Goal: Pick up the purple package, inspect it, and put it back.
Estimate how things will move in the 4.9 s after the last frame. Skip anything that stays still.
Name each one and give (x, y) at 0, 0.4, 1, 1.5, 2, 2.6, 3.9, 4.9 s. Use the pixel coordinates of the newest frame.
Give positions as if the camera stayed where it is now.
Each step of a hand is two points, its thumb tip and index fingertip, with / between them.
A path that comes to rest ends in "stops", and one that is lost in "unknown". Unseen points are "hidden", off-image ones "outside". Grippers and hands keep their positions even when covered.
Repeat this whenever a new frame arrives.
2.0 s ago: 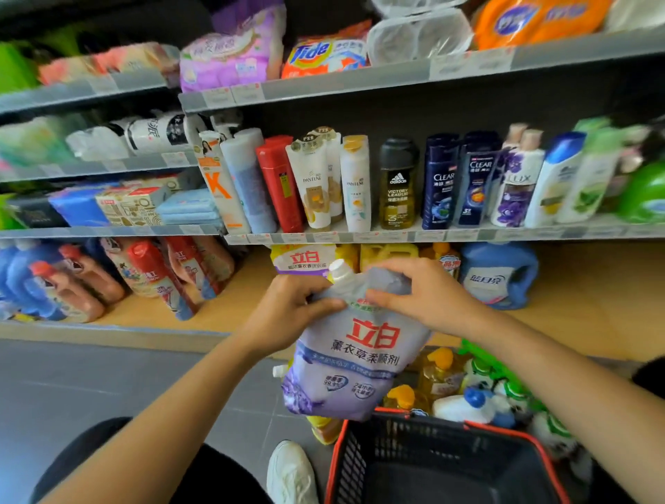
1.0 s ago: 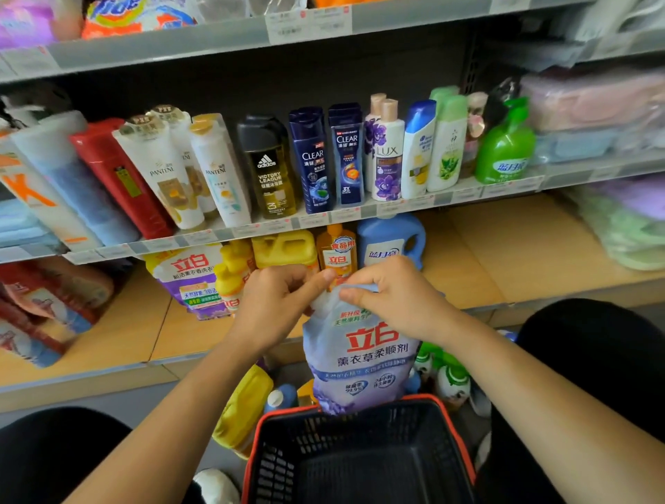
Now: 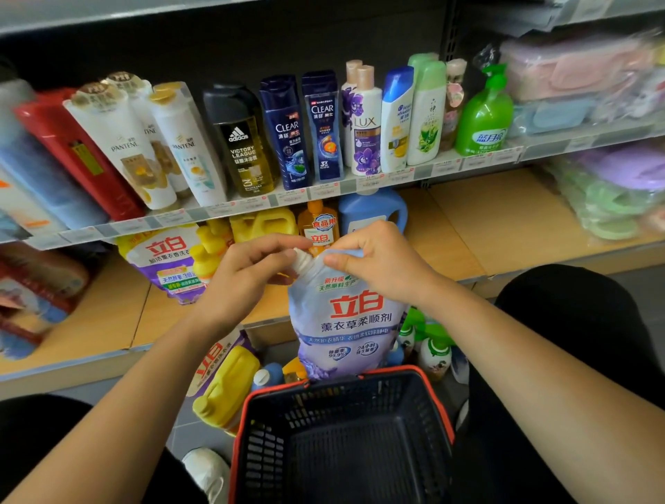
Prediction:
purple fabric softener pouch: (347, 318) (343, 324) (335, 327) (333, 330) (333, 329) (327, 329) (294, 340) (309, 355)
left hand: (291, 253)/(310, 246) (289, 249)/(282, 280) (273, 260)/(281, 265) (262, 284)/(288, 259) (265, 268)/(278, 256) (289, 267)/(280, 271) (297, 309)/(264, 324) (308, 318)/(295, 323)
right hand: (326, 252)/(324, 254) (321, 260)/(317, 257) (314, 265)/(309, 263) (314, 267)/(308, 266) (312, 266)/(306, 266) (312, 268)/(302, 265) (335, 257)/(314, 230) (318, 293)/(323, 291)

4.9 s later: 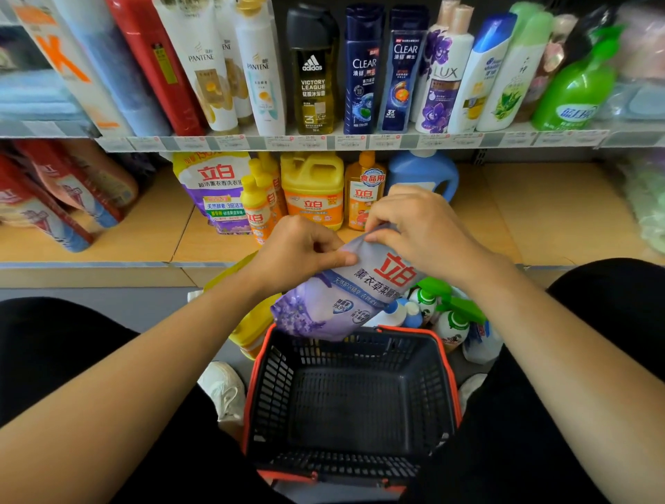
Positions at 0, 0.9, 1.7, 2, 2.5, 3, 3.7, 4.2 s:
purple fabric softener pouch: (348, 291) (366, 250) (335, 270) (337, 275) (358, 269) (370, 238) (347, 240) (303, 283)
left hand: (354, 258)/(339, 260) (300, 232)/(303, 231) (320, 204)/(318, 200) (335, 237)/(325, 233) (328, 274)/(339, 254) (304, 267)/(309, 220) (302, 233)/(300, 242) (320, 226)/(293, 253)
right hand: (368, 236)/(373, 234) (420, 223)/(423, 223) (355, 227)/(344, 225) (366, 223)/(354, 211) (375, 218)/(367, 207) (398, 185)/(392, 172) (406, 200)/(398, 191) (331, 236)/(339, 217)

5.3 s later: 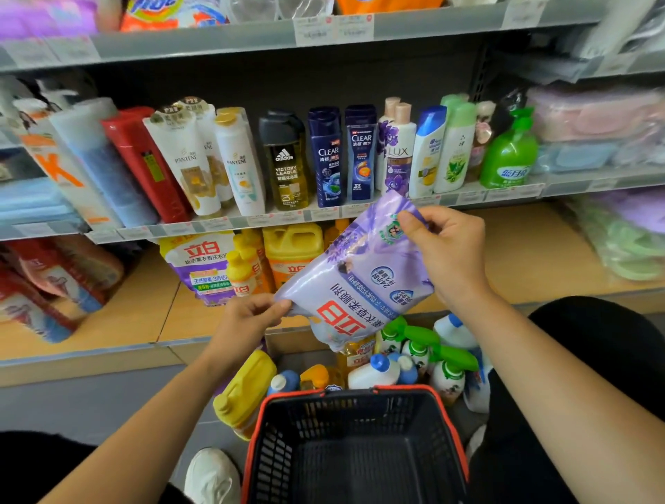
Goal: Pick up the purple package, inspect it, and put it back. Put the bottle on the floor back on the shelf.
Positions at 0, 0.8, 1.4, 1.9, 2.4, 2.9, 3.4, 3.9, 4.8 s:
purple fabric softener pouch: (359, 277) (171, 306) (187, 291) (183, 293) (228, 324) (334, 443) (355, 466) stops
yellow and purple detergent pouch: (207, 364) (207, 364) (207, 364) (207, 364) (207, 364) (207, 364) (222, 361) (195, 366) (179, 291)
left hand: (288, 302)/(294, 312) (147, 244)/(146, 250) (141, 269)/(138, 247) (127, 277)/(125, 282) (154, 308)/(150, 315) (248, 464)/(243, 438) (200, 381)/(172, 377) (156, 356)/(147, 353) (202, 335)/(191, 328)
right hand: (402, 214)/(404, 230) (223, 304)/(231, 283) (201, 297)/(211, 306) (188, 290)/(201, 302) (237, 317)/(264, 321) (325, 432)/(343, 413) (287, 407)/(291, 407) (211, 330)/(219, 329) (224, 298)/(210, 272)

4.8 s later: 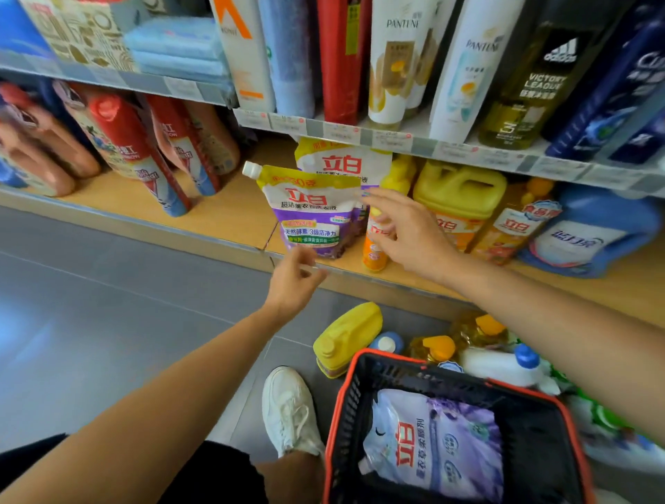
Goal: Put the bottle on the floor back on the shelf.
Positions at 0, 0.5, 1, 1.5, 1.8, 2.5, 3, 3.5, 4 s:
yellow detergent jug: (348, 338) (356, 323) (432, 244) (469, 244) (463, 236) stops
orange pump bottle: (431, 350) (429, 349) (530, 271) (530, 259) (554, 225) stops
orange pump bottle: (479, 331) (479, 331) (479, 331) (479, 331) (479, 331) (485, 325) (530, 296) (539, 269) (537, 264)
spray bottle with green trigger: (531, 335) (531, 335) (531, 335) (531, 335) (531, 335) (531, 335) (533, 342) (610, 322) outside
white bottle with blue cap: (503, 366) (503, 366) (503, 366) (503, 366) (503, 366) (497, 417) stops
left hand: (325, 269)/(314, 255) (365, 311)/(349, 314) (462, 213)/(442, 211) (486, 213)/(493, 195) (501, 305)/(498, 285) (515, 319)/(514, 295) (564, 288)/(571, 247) (567, 256)/(571, 220) (532, 274)/(532, 248)
right hand: (371, 240)/(362, 202) (434, 357)/(435, 346) (586, 230)/(579, 209) (566, 228)/(566, 202) (565, 300)/(583, 279) (528, 438)/(522, 415) (539, 340)/(544, 322) (654, 306)/(649, 294) outside

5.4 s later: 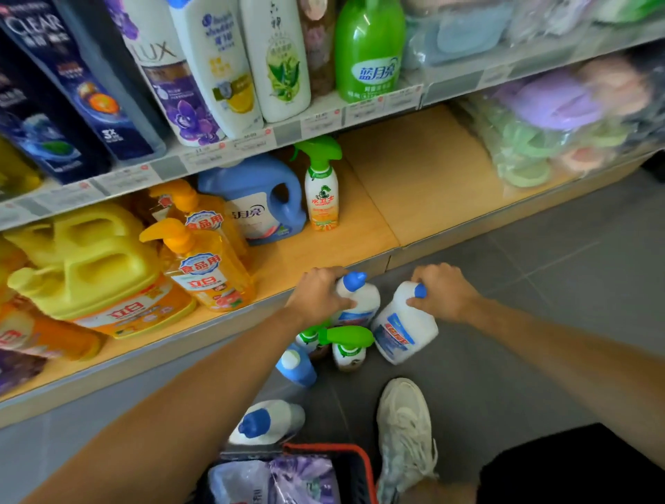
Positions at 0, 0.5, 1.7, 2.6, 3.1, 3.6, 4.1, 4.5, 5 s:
spray bottle with green trigger: (312, 341) (312, 341) (312, 341) (316, 335) (290, 227) (320, 195) (302, 189) stops
spray bottle with green trigger: (349, 348) (349, 348) (349, 348) (350, 342) (351, 219) (348, 219) (335, 218) stops
white bottle with blue cap: (356, 300) (390, 213) (370, 171) (360, 141) stops
white bottle with blue cap: (404, 323) (480, 181) (427, 184) (369, 192) stops
small blue bottle with white cap: (153, 427) (153, 427) (153, 427) (153, 427) (153, 427) (153, 427) (153, 427) (155, 420) (243, 313)
small blue bottle with white cap: (296, 365) (296, 365) (296, 365) (296, 365) (296, 365) (296, 365) (296, 365) (285, 365) (314, 298)
left hand: (356, 302)/(351, 276) (386, 193)/(377, 168) (361, 212)/(357, 219) (308, 339)/(305, 325) (281, 198)/(270, 181) (322, 172)/(310, 148) (223, 339)/(235, 319) (145, 435)/(146, 398) (217, 309)/(224, 282)
right hand: (407, 300)/(416, 287) (494, 157)/(490, 128) (418, 203)/(426, 162) (360, 342)/(347, 323) (365, 201)/(355, 164) (362, 207)/(353, 180) (317, 270)/(312, 239) (282, 374)/(280, 338) (326, 297)/(313, 262)

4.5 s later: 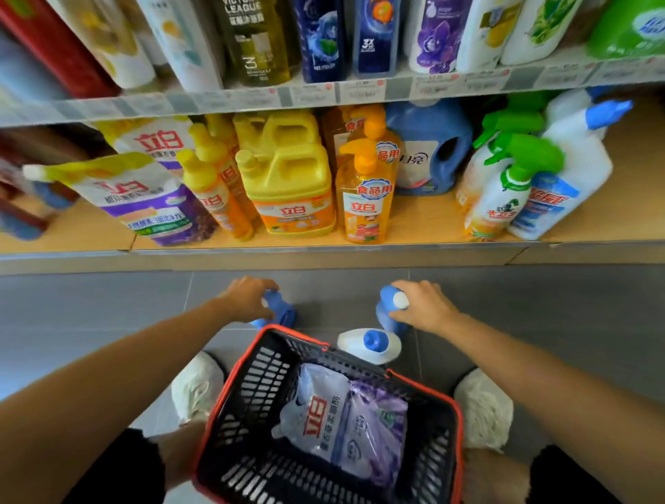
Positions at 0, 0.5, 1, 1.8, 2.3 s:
white bottle with blue cap: (369, 345) (369, 345) (369, 345) (375, 339) (536, 261)
small blue bottle with white cap: (273, 310) (401, 245) (420, 194) stops
small blue bottle with white cap: (393, 310) (462, 256) (460, 197) stops
left hand: (272, 316)/(275, 289) (390, 231)/(398, 211) (422, 172)/(432, 148) (349, 350)/(352, 326) (403, 336)/(396, 333)
right hand: (391, 315)/(394, 285) (481, 259)/(475, 222) (457, 188)/(473, 169) (384, 333)/(389, 318) (572, 229)/(596, 230)

